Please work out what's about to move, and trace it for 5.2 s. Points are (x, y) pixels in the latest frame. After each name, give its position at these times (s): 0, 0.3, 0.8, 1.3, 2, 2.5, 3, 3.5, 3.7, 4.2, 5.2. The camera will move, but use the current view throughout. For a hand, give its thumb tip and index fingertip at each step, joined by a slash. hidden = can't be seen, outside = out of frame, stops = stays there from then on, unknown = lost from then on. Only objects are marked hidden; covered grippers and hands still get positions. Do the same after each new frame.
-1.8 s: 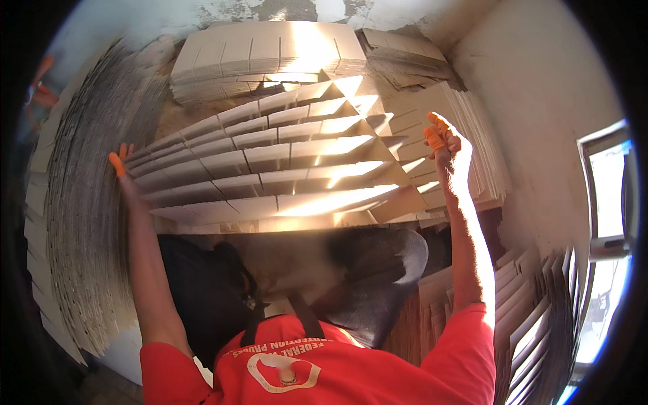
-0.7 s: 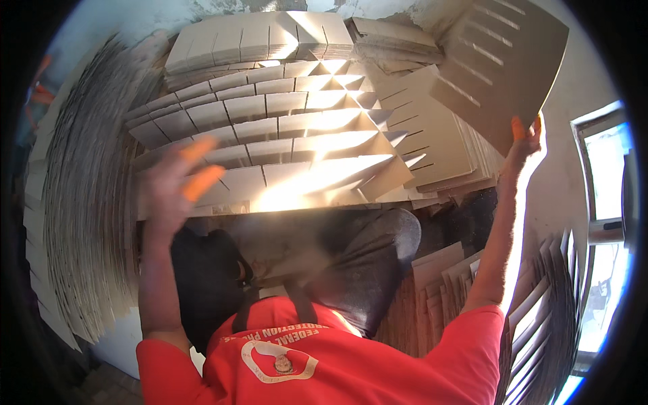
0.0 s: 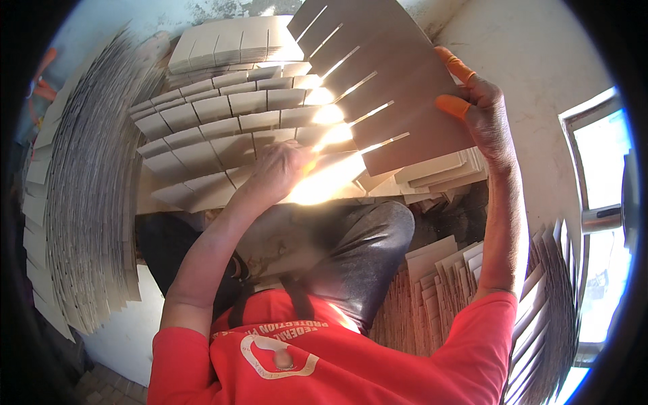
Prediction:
slotted cardboard sheet: (383, 86) (373, 90) (381, 87) (372, 87) (367, 90) (367, 93) (356, 93) (356, 93) (357, 93) (346, 95) (337, 90)
left hand: (309, 162)/(309, 157) (322, 164)/(319, 155) (317, 159)/(315, 156) (314, 158)/(316, 153) (312, 148)/(314, 144) (311, 157)/(316, 152) (316, 150)/(315, 145) (281, 99)/(283, 94) (283, 97)/(278, 97) (288, 90)/(290, 84) (256, 70)/(259, 67)
right hand: (446, 103)/(439, 54) (431, 109)/(425, 65) (439, 103)/(435, 59) (433, 105)/(433, 62) (429, 115)/(430, 71) (427, 119)/(428, 76) (419, 123)/(419, 79) (421, 126)/(420, 81) (424, 127)/(425, 82) (404, 124)/(396, 77) (398, 129)/(391, 86)

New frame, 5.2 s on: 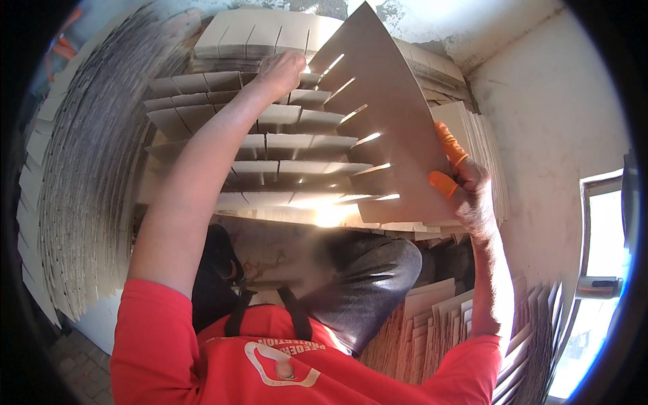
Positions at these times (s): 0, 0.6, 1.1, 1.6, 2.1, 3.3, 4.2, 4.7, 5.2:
cardboard partition grid: (278, 142) (291, 139) (305, 142) (310, 148) (318, 152) (277, 153) (272, 145) (277, 141) (306, 149)
slotted cardboard sheet: (383, 127) (354, 130) (383, 156) (383, 156) hidden hidden hidden hidden hidden
slotted cardboard sheet: hidden (442, 156) (442, 156) (442, 156) (450, 160) (379, 127) (327, 120) (323, 144) (335, 144)
left hand: (290, 73)/(293, 70) (311, 70)/(313, 62) (346, 102)/(340, 67) (386, 130)/(386, 100) (346, 188)/(354, 158) (304, 195)/(314, 188) (303, 193)/(317, 185) (307, 190)/(318, 187) (333, 197)/(354, 164)
right hand: (434, 178)/(436, 129) (384, 179)/(374, 145) (447, 174)/(457, 156) (462, 196)/(477, 183) (473, 186)/(482, 184) (445, 159)/(460, 115) (368, 162)/(367, 138) (344, 185)/(335, 155) (467, 181)/(486, 168)

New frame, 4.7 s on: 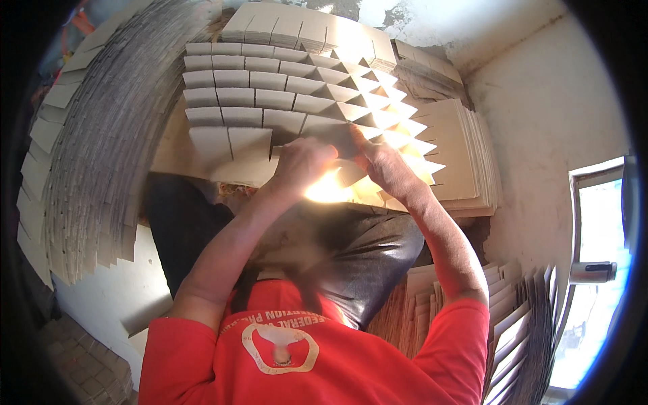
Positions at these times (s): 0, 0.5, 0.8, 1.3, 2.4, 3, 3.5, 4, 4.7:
cardboard partition grid: (299, 111) (321, 120) (322, 119) (321, 118) (311, 120) (310, 120) (282, 114) (275, 111) (272, 107)
slotted cardboard sheet: (446, 147) (446, 147) (446, 147) (447, 148) (465, 134) (484, 94) (364, 88) (344, 81) (331, 77)
left hand: (323, 157)/(333, 154) (345, 165)/(366, 135) (341, 161)/(367, 130) (300, 146)/(303, 119) (282, 145)/(282, 128) (285, 150)/(285, 133) (285, 152)/(286, 141) (282, 149)/(289, 139) (287, 147)/(292, 140)
right hand: (355, 155)/(348, 127) (461, 165)/(478, 154) (465, 177)/(472, 171) (460, 178)/(475, 171) (491, 164)/(491, 168) (511, 138)/(516, 133) (412, 118)/(434, 71) (390, 109)/(408, 64) (381, 114)/(398, 66)

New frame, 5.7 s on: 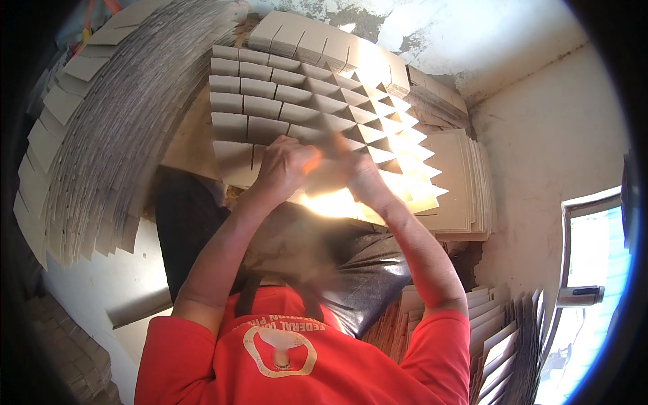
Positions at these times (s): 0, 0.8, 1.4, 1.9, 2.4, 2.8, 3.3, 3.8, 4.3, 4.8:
cardboard partition grid: (314, 122) (346, 135) (346, 135) (339, 138) (282, 113) (272, 111) (267, 109) (267, 105) (316, 122) (317, 125)
slotted cardboard sheet: (324, 122) (349, 129) hidden hidden hidden hidden hidden hidden hidden hidden
slotted cardboard sheet: (446, 177) (446, 177) (462, 184) (526, 151) (364, 92) (330, 87) (316, 87) (312, 86) (295, 91) (286, 90)
left hand: (313, 162)/(316, 157) (325, 189)/(346, 154) (320, 181)/(337, 143) (263, 149)/(258, 122) (272, 155)/(273, 146) (271, 154)/(273, 149) (272, 151)/(276, 144) (276, 152)/(277, 146) stops
right hand: (337, 166)/(331, 143) (454, 211)/(469, 202) (460, 212)/(476, 201) (507, 183)/(526, 169) (407, 126)/(423, 83) (382, 114)/(388, 71) (365, 111)/(369, 69) (363, 116)/(369, 71) (326, 125)/(318, 82) (322, 134)/(308, 111)

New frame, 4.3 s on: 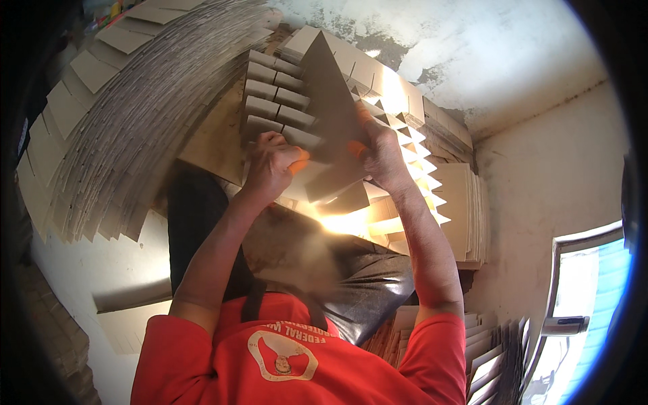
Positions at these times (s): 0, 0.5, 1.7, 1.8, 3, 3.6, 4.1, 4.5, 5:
cardboard partition grid: (339, 142) (339, 145) (374, 164) (373, 164) (335, 177) (332, 179) (332, 180) (330, 151) (326, 136)
slotted cardboard sheet: (332, 111) (319, 108) (333, 133) (333, 133) hidden hidden hidden hidden hidden
slotted cardboard sheet: (453, 208) (453, 208) (456, 203) (458, 202) (339, 98) (319, 99) (312, 99) (295, 105) (286, 126)
left hand: (303, 163)/(304, 157) (301, 161)/(304, 156) (318, 191)/(343, 154) (318, 191)/(343, 155) (271, 159)/(276, 148) (273, 157)/(278, 147) (275, 157)/(280, 148) (280, 157)/(283, 147) (282, 155)/(286, 144)
right hand: (352, 147)/(350, 105) (345, 154)/(335, 130) (468, 239)/(477, 239) (471, 238)/(480, 238) (378, 119)/(386, 79) (360, 113)/(364, 67) (353, 116)/(358, 72) (321, 133)/(321, 86) (307, 160)/(294, 132)

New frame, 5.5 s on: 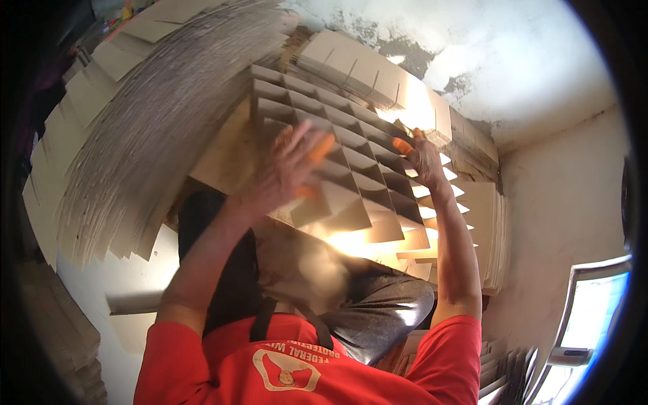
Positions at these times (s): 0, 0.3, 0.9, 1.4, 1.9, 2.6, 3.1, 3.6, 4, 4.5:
cardboard partition grid: (349, 162) (355, 180) (308, 49) (84, 71) (123, 43) (159, 27) (159, 27) hidden hidden hidden
slotted cardboard sheet: (476, 228) (476, 228) (476, 228) (476, 228) (476, 228) (484, 231) (534, 199) (493, 170) (486, 165) (496, 169)
bundle of long slotted cardboard strips: (377, 76) (377, 76) (377, 76) (377, 76) (377, 76) (377, 76) (377, 76) (377, 76) (377, 84) (381, 92)
left hand: (313, 178)/(330, 139) (328, 149)/(350, 113) (366, 119)/(375, 117) (106, 87)/(110, 61) (104, 92)/(102, 67) (269, 217)/(274, 199) (350, 166)/(361, 151) (399, 116)/(415, 101) (407, 107)/(405, 111) (415, 124)/(425, 116)
right hand: (394, 151)/(407, 148) (368, 187)/(373, 165) (450, 230)/(467, 212) (437, 276)/(444, 267) (467, 270)/(476, 261) (493, 253)/(499, 254) (496, 227)/(504, 227) (478, 196)/(474, 202) stops

